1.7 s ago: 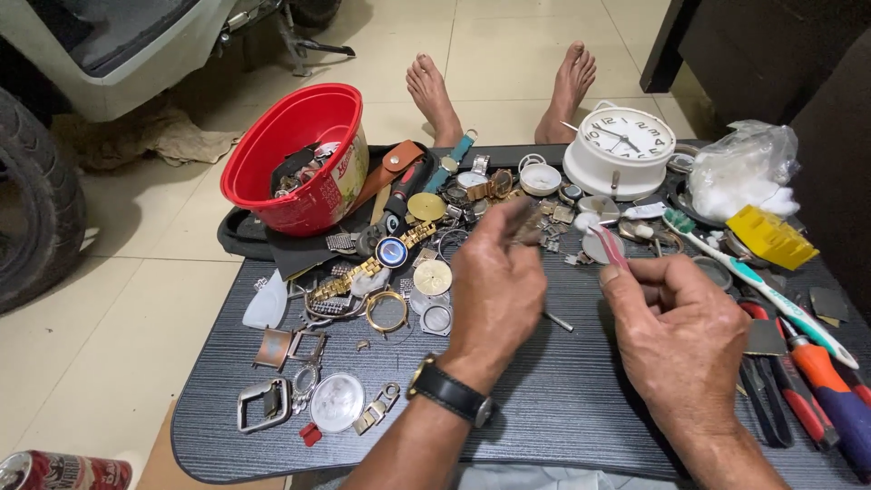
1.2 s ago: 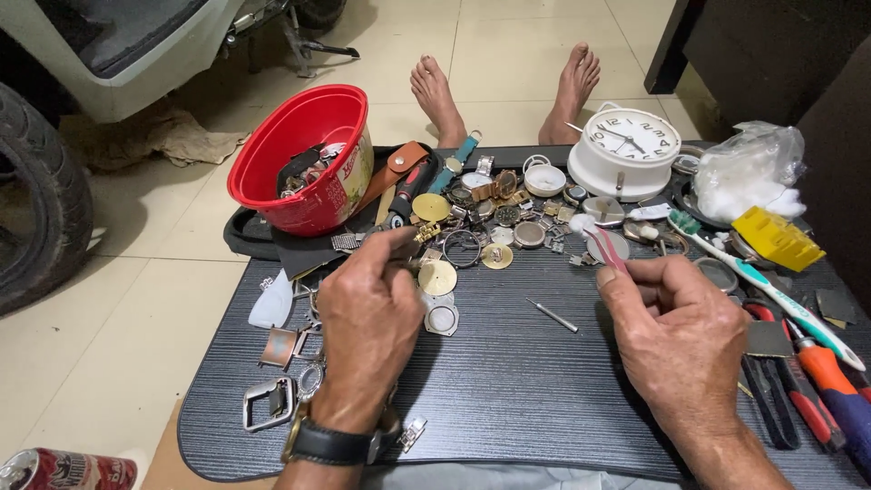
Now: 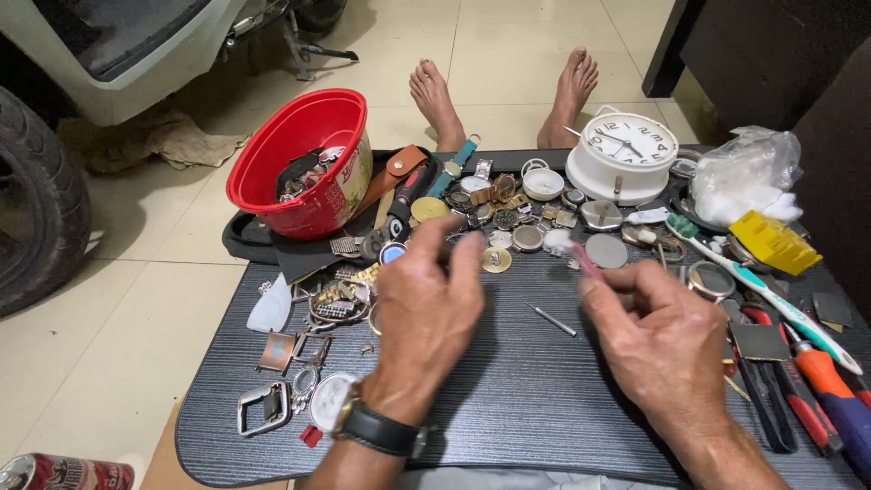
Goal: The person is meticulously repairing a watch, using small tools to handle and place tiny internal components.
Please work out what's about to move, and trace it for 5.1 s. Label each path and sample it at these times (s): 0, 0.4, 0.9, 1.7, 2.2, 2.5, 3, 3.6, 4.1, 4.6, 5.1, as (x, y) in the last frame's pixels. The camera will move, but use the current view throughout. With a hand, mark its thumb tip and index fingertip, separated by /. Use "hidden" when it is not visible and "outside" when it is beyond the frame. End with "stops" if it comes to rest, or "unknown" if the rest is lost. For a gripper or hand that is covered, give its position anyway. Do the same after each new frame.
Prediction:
pink metal tweezers: (588, 267) (573, 290) (570, 292) (603, 258) (616, 217) (578, 196) (584, 219) stops
small white cotton wad: (557, 241) hidden hidden (571, 239) (591, 197) (554, 178) stops
small silver screwdriver: (554, 320) (554, 320) (554, 320) (554, 320) (554, 320) (554, 320) (554, 320) (560, 328) (563, 289) (607, 295) (584, 286)
left hand: (477, 240)/(466, 221) (534, 252)/(533, 254) (528, 256)/(537, 255) (551, 245)/(550, 235) (550, 266)/(553, 253) (549, 267)/(550, 251) (546, 263)/(547, 247) (538, 322)/(544, 319) (547, 293)/(540, 303) (589, 297)/(587, 291) (568, 272)/(570, 255)
right hand: (591, 291)/(598, 288) (567, 309)/(572, 296) (565, 310)/(569, 305) (614, 280)/(616, 273) (621, 229)/(633, 235) (580, 204)/(597, 200) (637, 220)/(648, 228) (661, 304)/(691, 321) (625, 283)/(639, 305) (686, 286)/(699, 312) (601, 308)/(588, 281)

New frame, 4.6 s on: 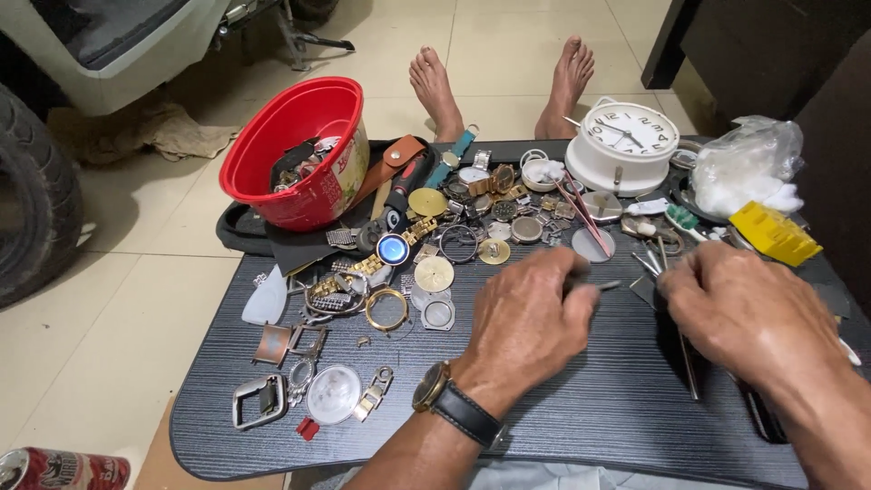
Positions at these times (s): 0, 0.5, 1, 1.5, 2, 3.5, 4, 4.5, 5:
small silver screwdriver: (602, 287) (578, 279) (577, 254) (574, 249) (588, 252) (606, 262) (620, 255) (588, 259) (569, 266)
silver metal-band wristwatch: (474, 174) (474, 174) (474, 174) (474, 172) (485, 102) (554, 257) (566, 254) (532, 240) (532, 240)
left hand: (583, 290)/(581, 284) (563, 265)/(564, 248) (550, 229)/(555, 228) (472, 177)/(445, 180) (480, 91)/(469, 101) (549, 269)/(541, 242) (563, 268)/(558, 268) (535, 254)/(525, 238) (526, 250)/(524, 236)
right hand: (679, 279)/(692, 304) (596, 301)/(582, 274) (588, 278)/(583, 257) (581, 262)/(573, 272) (594, 264)/(593, 251) (570, 283)/(580, 244) (587, 274)/(599, 240) (603, 264)/(612, 233) (580, 279)/(574, 278)

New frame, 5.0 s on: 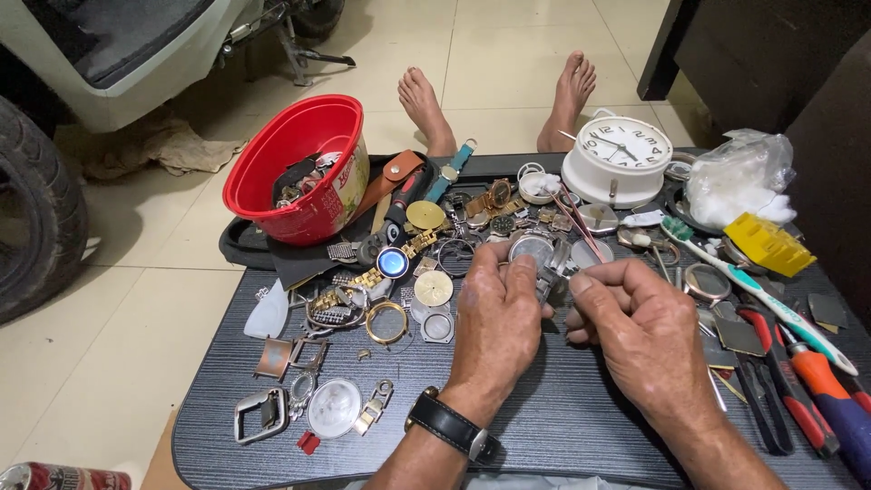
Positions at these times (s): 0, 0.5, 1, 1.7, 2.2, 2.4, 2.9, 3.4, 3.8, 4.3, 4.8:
small silver screwdriver: (569, 279) (570, 275) (570, 270) (568, 263) (569, 262) (571, 263) (571, 263) (572, 264) (604, 267) (572, 265) (604, 268)
left hand: (527, 263)/(524, 249) (553, 268)/(527, 243) (540, 270)/(527, 248) (533, 272)/(520, 254) (534, 272)/(523, 255) (534, 272)/(525, 257) (534, 271)/(531, 261) (531, 266)/(526, 254) (528, 270)/(527, 249) stops
right hand: (581, 291)/(575, 290) (575, 288)/(569, 292) (574, 285)/(573, 287) (575, 282)/(577, 296) (577, 280)/(578, 294) (580, 279)/(580, 292) (580, 277)/(577, 289) (577, 276)/(576, 286) (564, 282)/(567, 294) (575, 276)/(568, 281) (572, 284)/(563, 289)

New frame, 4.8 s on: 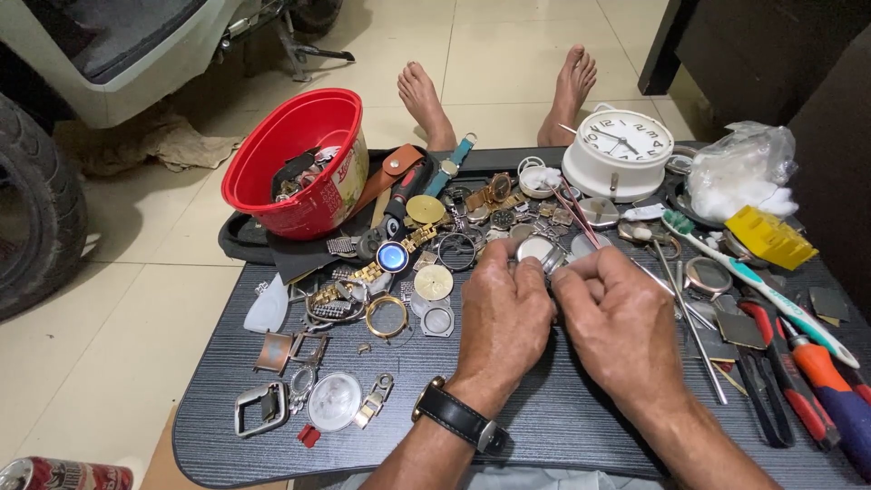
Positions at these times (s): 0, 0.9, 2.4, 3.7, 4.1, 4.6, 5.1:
small silver screwdriver: (606, 261) (572, 257) (571, 258) (571, 260) (603, 270) (574, 261) (571, 260)

